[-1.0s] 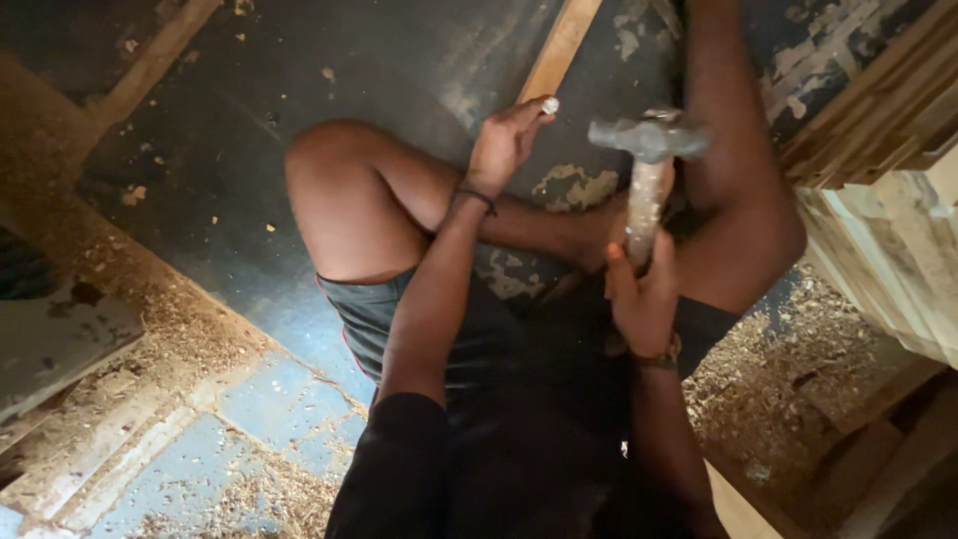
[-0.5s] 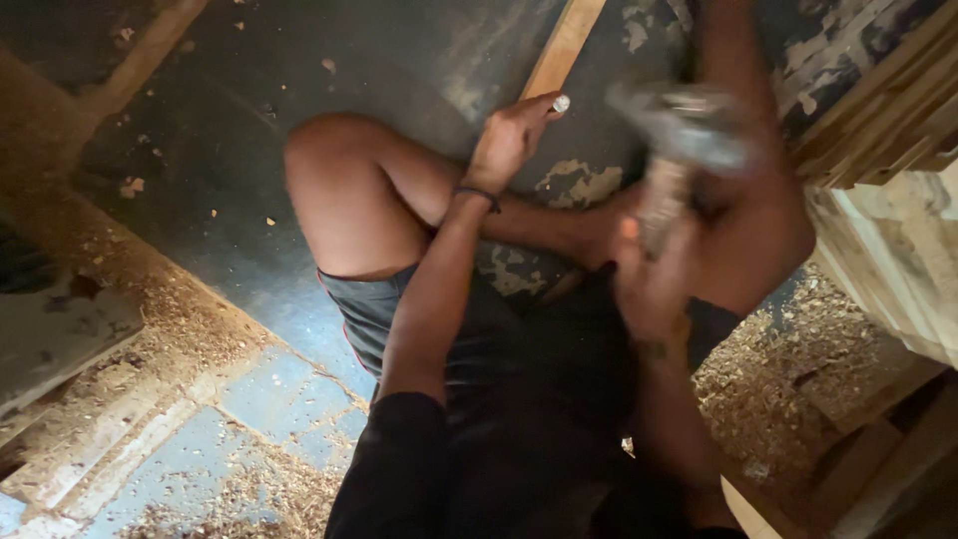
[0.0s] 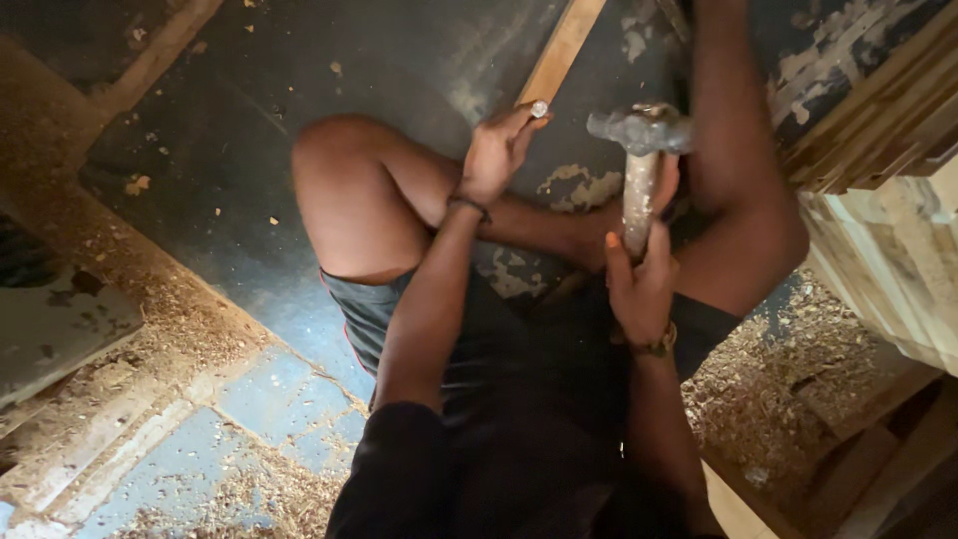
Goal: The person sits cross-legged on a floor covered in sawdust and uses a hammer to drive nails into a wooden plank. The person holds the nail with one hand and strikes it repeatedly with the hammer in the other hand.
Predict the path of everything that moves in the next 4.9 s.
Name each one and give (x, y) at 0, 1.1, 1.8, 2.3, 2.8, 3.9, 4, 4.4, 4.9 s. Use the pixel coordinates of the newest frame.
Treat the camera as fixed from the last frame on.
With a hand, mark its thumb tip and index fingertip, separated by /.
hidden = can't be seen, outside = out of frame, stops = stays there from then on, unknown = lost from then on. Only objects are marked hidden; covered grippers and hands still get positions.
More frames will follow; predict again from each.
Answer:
hammer with wooden handle: (639, 180) (636, 180) (800, 228) (626, 187) (729, 229) (740, 278) (774, 292) (593, 193) (670, 199)
nail-like metal chisel: (536, 114) (531, 119) (539, 125) (531, 128) (537, 137) (534, 141) stops
left hand: (539, 121)/(543, 106) (533, 124)/(535, 110) (529, 134)/(540, 114) (533, 134)/(533, 117) (536, 143)/(538, 127) (536, 147)/(537, 132) stops
right hand: (612, 233)/(629, 224) (613, 238)/(631, 226) (679, 253)/(737, 226) (604, 243)/(624, 232) (651, 264)/(682, 238) (655, 295)/(684, 274) (668, 297)/(710, 270) (585, 240)/(604, 229) (620, 258)/(637, 239)

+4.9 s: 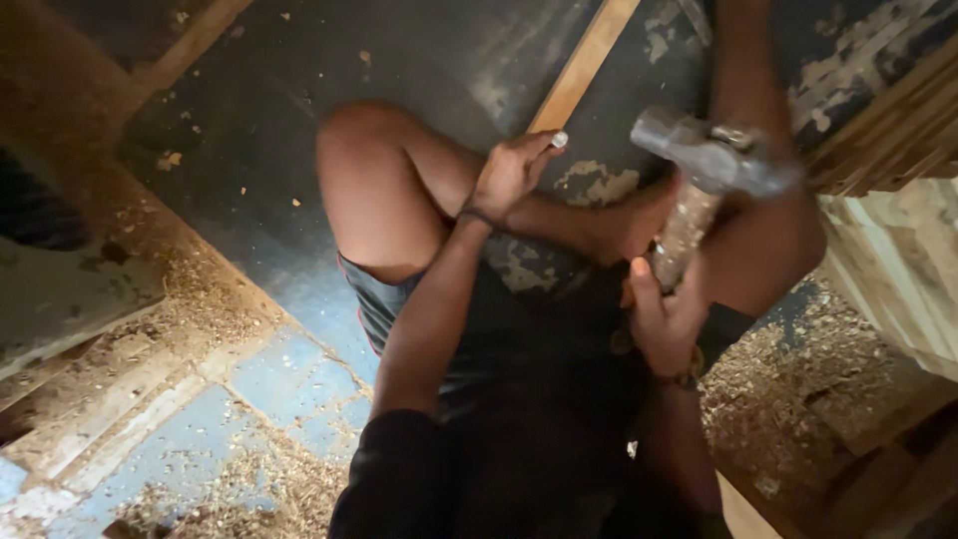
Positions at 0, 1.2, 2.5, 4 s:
hammer with wooden handle: (695, 205) (642, 226) (715, 287) (750, 320)
nail-like metal chisel: (555, 144) (556, 151) (528, 131) (497, 129)
left hand: (553, 151)/(558, 134) (549, 160)/(557, 144) (540, 142)/(542, 130) (514, 135)/(518, 126)
right hand: (640, 263)/(659, 245) (616, 280)/(636, 266) (672, 316)/(676, 311) (705, 342)/(709, 334)

